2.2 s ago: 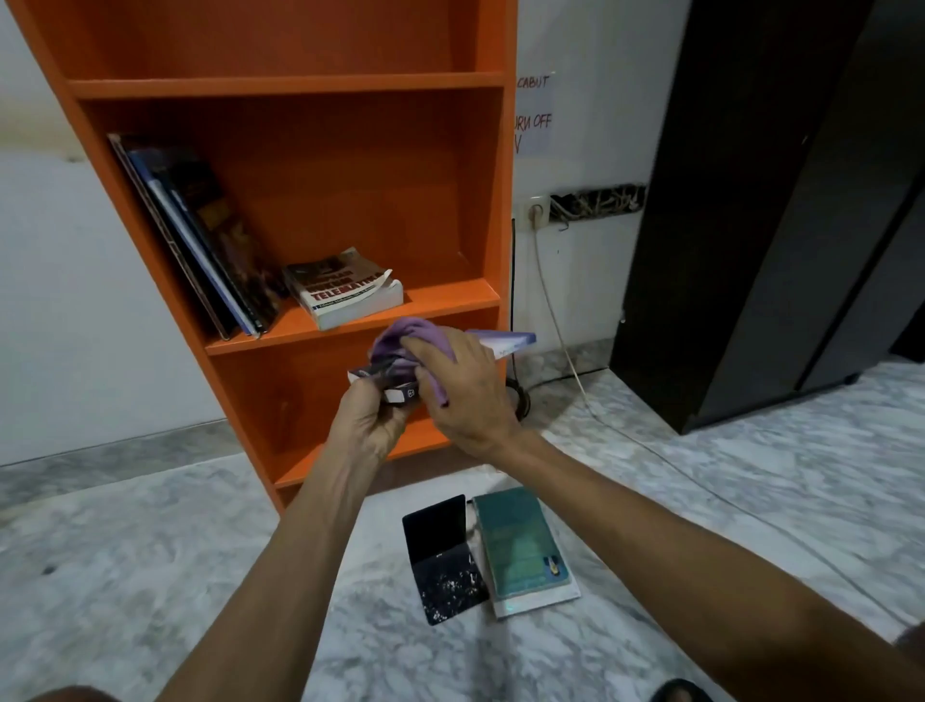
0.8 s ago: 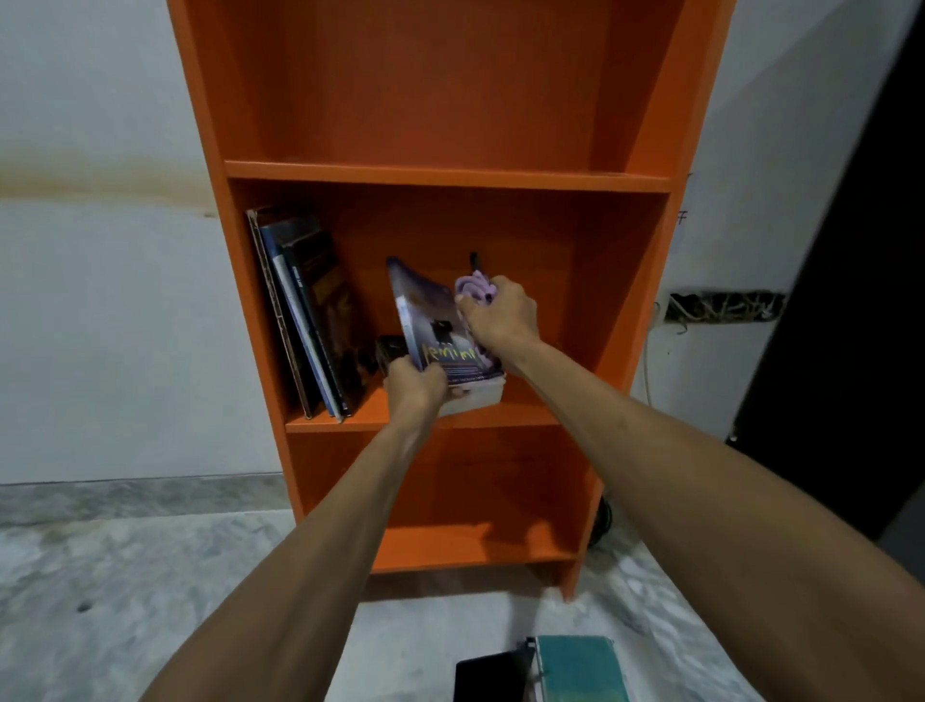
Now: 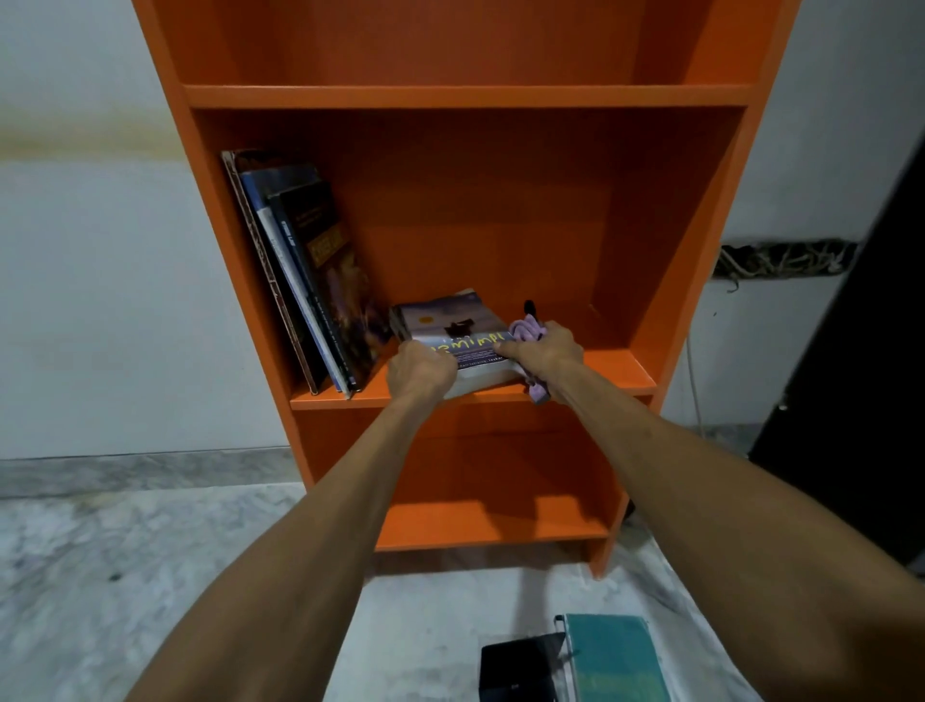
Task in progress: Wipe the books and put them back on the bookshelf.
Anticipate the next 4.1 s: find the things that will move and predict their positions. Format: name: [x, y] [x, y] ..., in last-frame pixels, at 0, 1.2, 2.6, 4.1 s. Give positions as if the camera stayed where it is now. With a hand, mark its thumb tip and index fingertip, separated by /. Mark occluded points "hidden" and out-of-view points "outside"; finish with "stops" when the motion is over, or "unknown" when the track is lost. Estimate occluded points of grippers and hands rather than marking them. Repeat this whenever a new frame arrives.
purple cleaning cloth: [528, 342] [621, 386] [397, 343] [475, 372]
purple-blue paperback book: [455, 331] [526, 362] [358, 274] [360, 297]
thick book with red-lettered white spine: [470, 376] [475, 378] [320, 269] [320, 299]
left hand: [444, 352]/[431, 365] [524, 367]/[515, 378] [367, 300]/[335, 298] [419, 364]/[359, 342]
right hand: [496, 338]/[526, 341] [573, 375]/[583, 371] [381, 360]/[395, 346] [468, 405]/[481, 349]

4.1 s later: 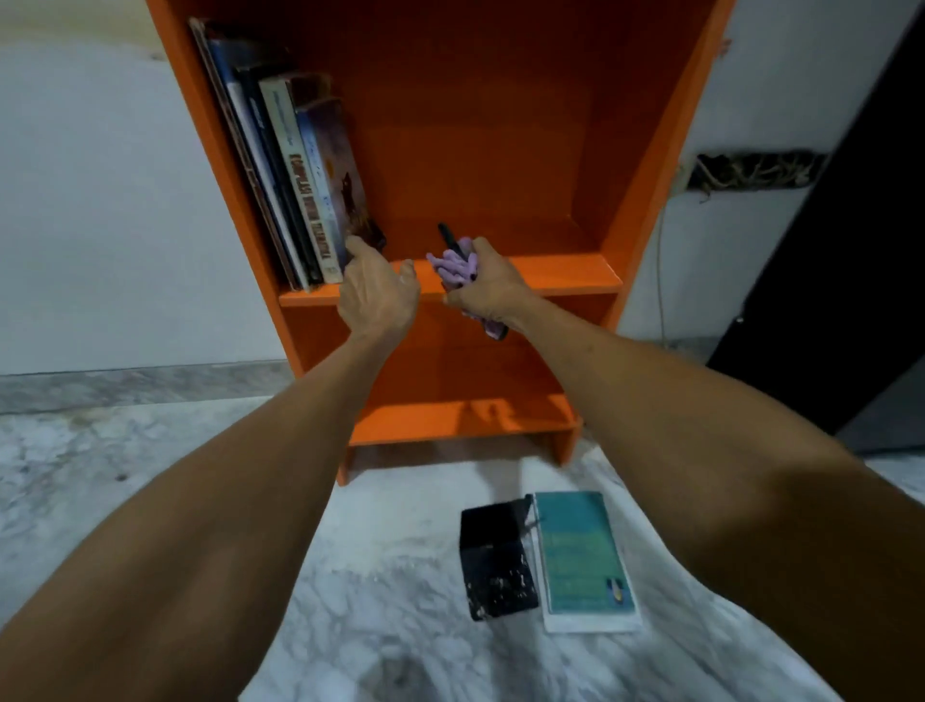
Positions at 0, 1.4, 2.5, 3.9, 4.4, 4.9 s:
purple cleaning cloth: [457, 269] [626, 571] [684, 342] [634, 424] [551, 347] [504, 354]
teal green book: [581, 551] [589, 540] [597, 426] [575, 347] [504, 367] [587, 406]
left hand: [404, 257]/[346, 236] [582, 572]/[579, 558] [559, 465]/[567, 431] [509, 391]/[523, 363] [451, 328]/[498, 382] [498, 416]/[517, 398]
right hand: [451, 299]/[463, 249] [618, 562]/[627, 568] [691, 347]/[676, 339] [637, 354]/[606, 377] [566, 407]/[534, 366] [498, 388]/[482, 357]

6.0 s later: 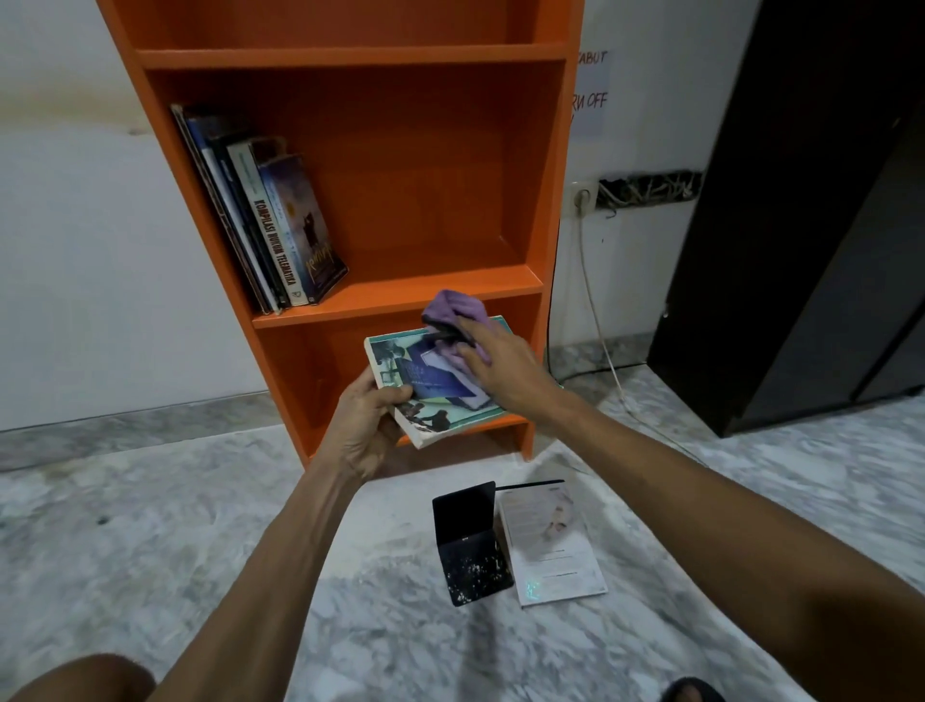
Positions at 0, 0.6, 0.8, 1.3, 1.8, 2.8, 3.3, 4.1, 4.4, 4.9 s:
purple cleaning cloth: [455, 318] [512, 351] [498, 310] [440, 206] [409, 250] [364, 315] [431, 287] [579, 543] [584, 553] [600, 541]
teal green book: [438, 381] [427, 304] [417, 278] [374, 240] [322, 197] [314, 223] stops
white book titled Allah: [549, 543] [549, 543] [549, 543] [549, 543] [549, 543] [549, 543] [549, 543] [545, 516] [545, 519] [551, 509]
left hand: [415, 395]/[417, 358] [405, 333]/[390, 301] [384, 294]/[385, 288] [353, 216]/[351, 217] [322, 199]/[323, 209] [303, 226]/[261, 158] [373, 250]/[325, 203] [528, 565]/[518, 581] [524, 560]/[520, 582] [552, 558]/[548, 552]
right hand: [461, 347]/[452, 318] [510, 282]/[482, 322] [450, 276]/[450, 280] [401, 199]/[427, 209] [333, 283]/[351, 273] [339, 316]/[343, 296] [425, 290]/[433, 290] [570, 537]/[591, 536] [566, 543]/[595, 549] [576, 523]/[592, 542]

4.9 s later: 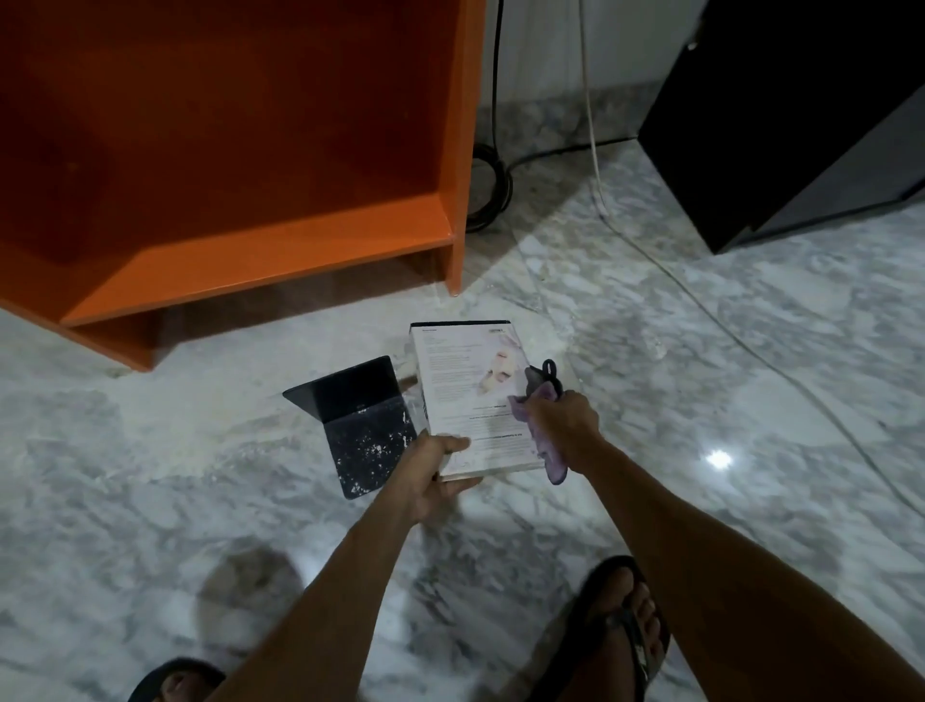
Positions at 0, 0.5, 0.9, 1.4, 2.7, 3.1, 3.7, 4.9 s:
purple cleaning cloth: [542, 420] [518, 266] [427, 85] outside outside [429, 127] outside outside
white book titled Allah: [474, 397] [466, 311] [386, 280] [309, 230] [139, 176] [127, 197] outside [166, 256]
left hand: [474, 448]/[470, 433] [446, 377]/[449, 339] [284, 417]/[311, 346] [126, 429]/[138, 407] outside/[5, 327] outside unknown
right hand: [512, 399]/[531, 416] [500, 268]/[500, 203] [466, 194]/[425, 90] outside [41, 343]/outside [416, 44]/[417, 35] [43, 216]/outside outside

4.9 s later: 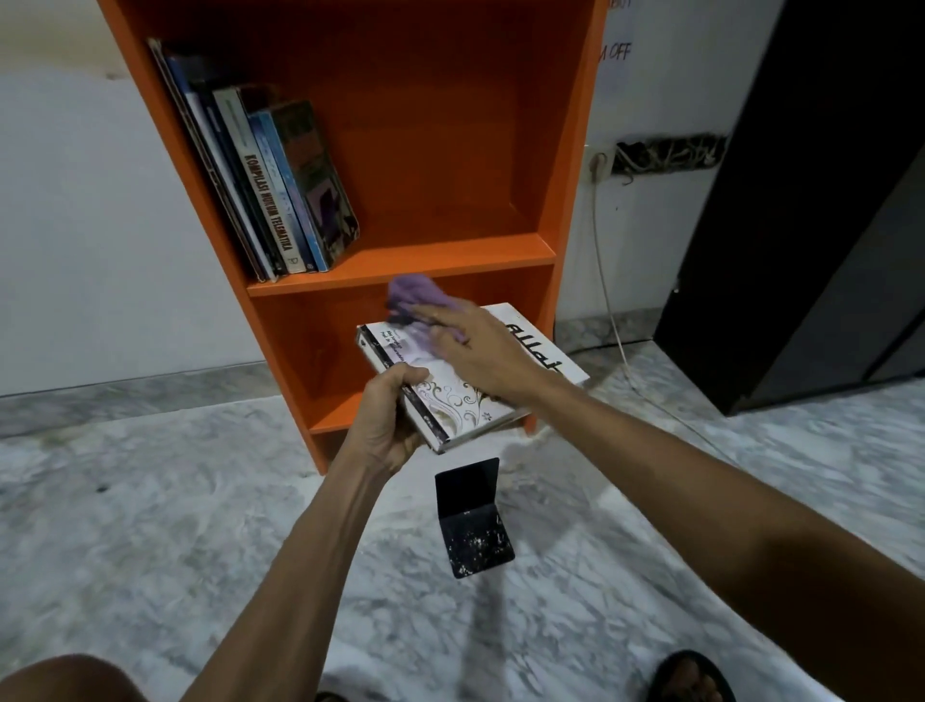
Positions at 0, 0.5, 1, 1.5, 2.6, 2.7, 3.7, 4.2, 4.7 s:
purple cleaning cloth: [419, 304] [416, 344] [436, 318] [504, 299] [344, 308] [373, 275] [514, 401] [551, 276] [526, 213]
white book titled Allah: [470, 373] [452, 369] [423, 374] [456, 382] [454, 363] [448, 385] [419, 341] [444, 236] [426, 196]
left hand: [432, 375]/[447, 371] [402, 337]/[438, 343] [406, 356]/[422, 347] [407, 386]/[422, 379] [423, 369]/[421, 352] [426, 381]/[424, 367] [393, 353]/[387, 347] [305, 221]/[367, 255] [378, 199]/[393, 219]
right hand: [427, 330]/[408, 305] [419, 366]/[404, 355] [459, 334]/[428, 319] [499, 316]/[498, 307] [355, 333]/[338, 302] [382, 301]/[365, 277] [533, 333]/[496, 352] [519, 194]/[507, 210] [486, 112]/[449, 143]

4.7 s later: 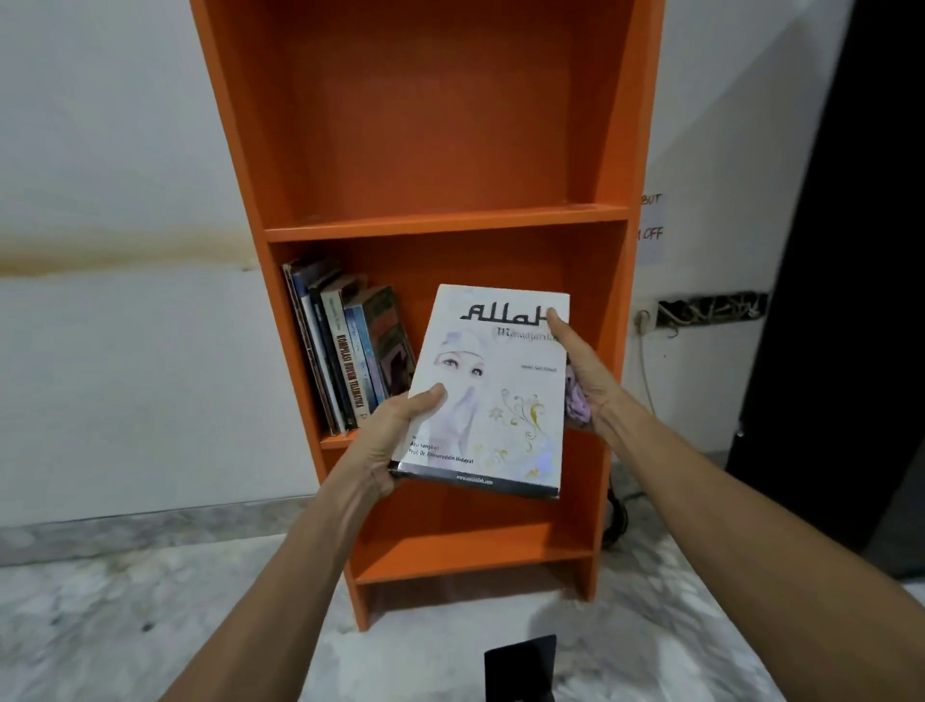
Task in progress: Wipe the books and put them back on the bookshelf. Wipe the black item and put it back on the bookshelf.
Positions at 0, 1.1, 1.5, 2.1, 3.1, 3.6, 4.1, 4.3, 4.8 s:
purple cleaning cloth: [578, 398] [426, 366] [429, 389] [430, 406] [546, 498] [580, 659] [581, 621] [585, 584] [568, 536]
white book titled Allah: [488, 388] [393, 328] [393, 339] [382, 343] [404, 381] stops
black metal bookend: [520, 672] [520, 672] [520, 672] [520, 672] [520, 672] outside [537, 663] [536, 628] [524, 591]
left hand: [447, 391]/[457, 401] [411, 359]/[405, 359] [411, 394]/[389, 374] [407, 402]/[391, 414] [500, 571]/[476, 564] [495, 660]/[497, 662] [506, 599]/[507, 601] [509, 604]/[507, 598] [496, 586]/[486, 599]
right hand: [541, 318]/[508, 337] [413, 344]/[409, 345] [412, 363]/[412, 369] [412, 378]/[418, 392] [547, 475]/[544, 495] [557, 619]/[565, 631] [554, 589]/[552, 577] [554, 555]/[544, 548] [548, 515]/[572, 499]

